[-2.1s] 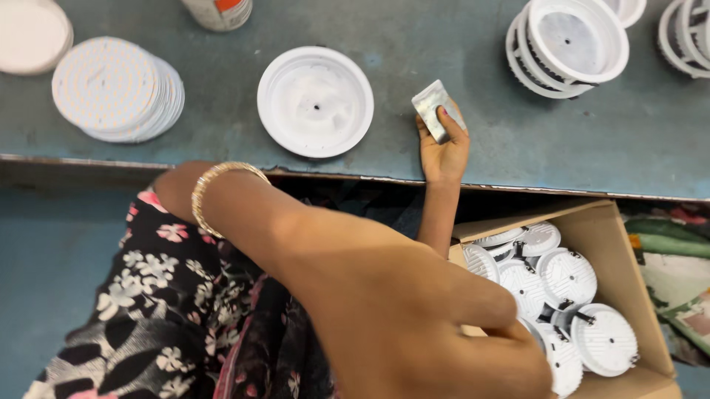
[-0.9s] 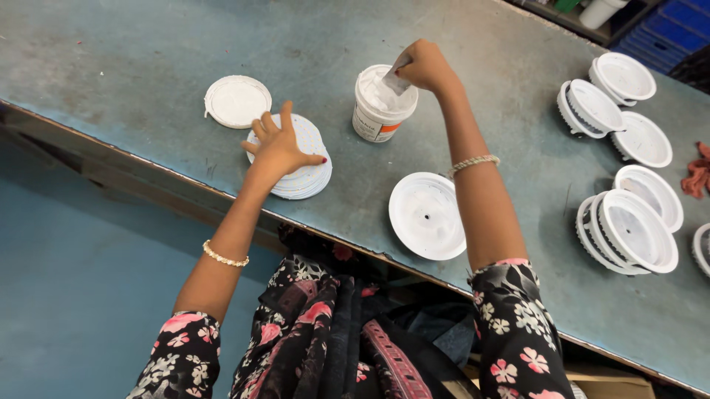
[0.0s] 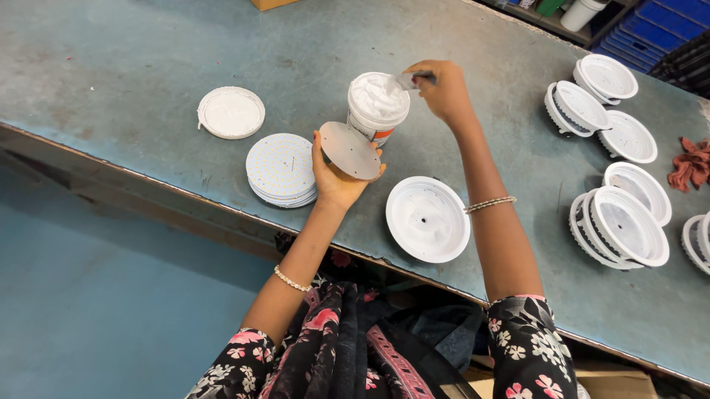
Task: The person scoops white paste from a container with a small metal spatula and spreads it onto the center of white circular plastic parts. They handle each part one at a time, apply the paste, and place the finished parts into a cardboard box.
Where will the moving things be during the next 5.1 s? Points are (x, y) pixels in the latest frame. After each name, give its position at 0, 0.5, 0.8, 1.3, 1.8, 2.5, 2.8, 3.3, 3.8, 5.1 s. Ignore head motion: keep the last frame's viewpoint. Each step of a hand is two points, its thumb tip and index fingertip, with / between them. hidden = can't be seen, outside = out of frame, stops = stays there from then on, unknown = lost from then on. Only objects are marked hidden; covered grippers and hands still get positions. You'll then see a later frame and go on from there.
small metal spatula: (415, 79) (408, 86) (411, 85) (412, 84) (409, 90) (418, 82) (418, 85) (385, 136) (385, 197) (426, 223)
round LED plate with metal back: (349, 151) (350, 151) (351, 150) (350, 150) (350, 150) (348, 153) (350, 153) (366, 162) (387, 185) (419, 211)
left hand: (311, 135)/(354, 131) (311, 135)/(351, 131) (311, 134)/(354, 130) (310, 133)/(354, 129) (309, 134)/(353, 129) (310, 136)/(352, 132) (310, 137)/(352, 131) (323, 143)/(369, 137) (349, 166)/(392, 164) (388, 190)/(416, 191)
right hand: (417, 80)/(406, 72) (412, 86)/(402, 79) (414, 84)/(405, 76) (415, 82)/(408, 74) (414, 86)/(406, 80) (419, 83)/(410, 75) (418, 83)/(410, 75) (391, 144)/(385, 126) (396, 219)/(386, 194) (424, 224)/(422, 208)

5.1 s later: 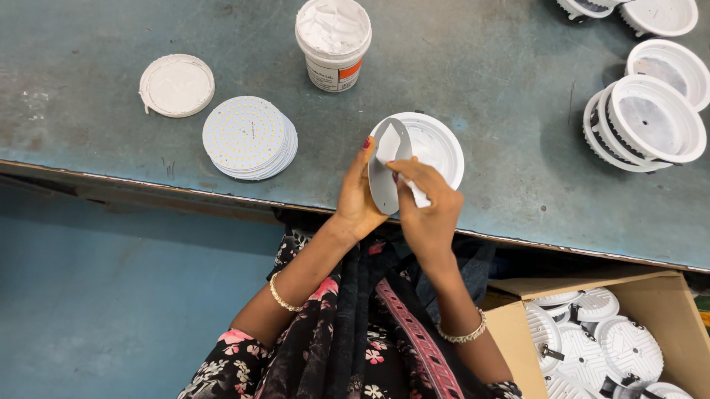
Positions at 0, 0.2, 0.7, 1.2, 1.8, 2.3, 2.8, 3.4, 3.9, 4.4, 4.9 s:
small metal spatula: (402, 177) (399, 208) (426, 172) (442, 189) (417, 190) (432, 158) (428, 176) (411, 192) (408, 172) (436, 204) (466, 210)
round LED plate with metal back: (389, 165) (389, 166) (392, 170) (387, 158) (394, 153) (388, 152) (381, 150) (382, 152) (389, 153) (395, 161) (396, 146)
left hand: (361, 146)/(394, 140) (359, 137)/(404, 138) (356, 132)/(407, 135) (349, 133)/(401, 132) (388, 163)/(388, 118) (362, 158)/(387, 125) (345, 148)/(391, 124) (348, 150)/(391, 128) (352, 142)/(401, 129) (352, 129)/(412, 127) (353, 118)/(411, 116)
right hand: (400, 178)/(394, 161) (396, 201)/(388, 185) (430, 173)/(416, 153) (433, 190)/(431, 176) (410, 189)/(412, 174) (423, 161)/(424, 147) (415, 178)/(411, 162) (407, 191)/(401, 174) (401, 182)/(395, 164) (431, 203)/(414, 190) (465, 206)/(456, 192)

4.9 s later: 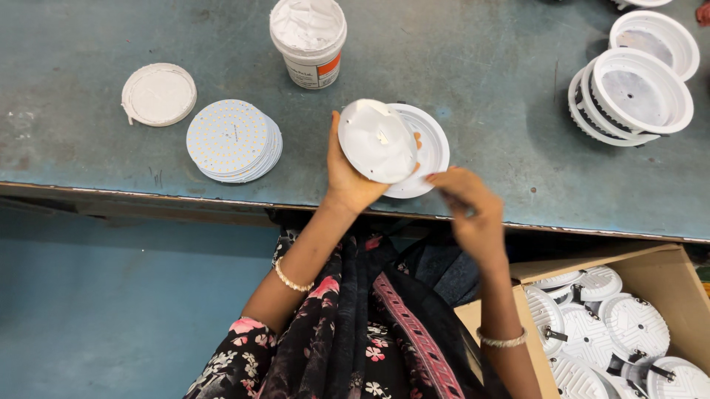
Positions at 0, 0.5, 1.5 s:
small metal spatula: (453, 199) (548, 168) (548, 168)
round LED plate with metal back: (377, 141) (396, 156) (474, 61)
white round plastic housing: (403, 150) (403, 150) (487, 59)
left hand: (331, 116)/(390, 109) (421, 183)/(417, 132) (444, 63)/(438, 51)
right hand: (452, 196)/(441, 182) (544, 167)/(552, 156) (546, 169)/(553, 157)

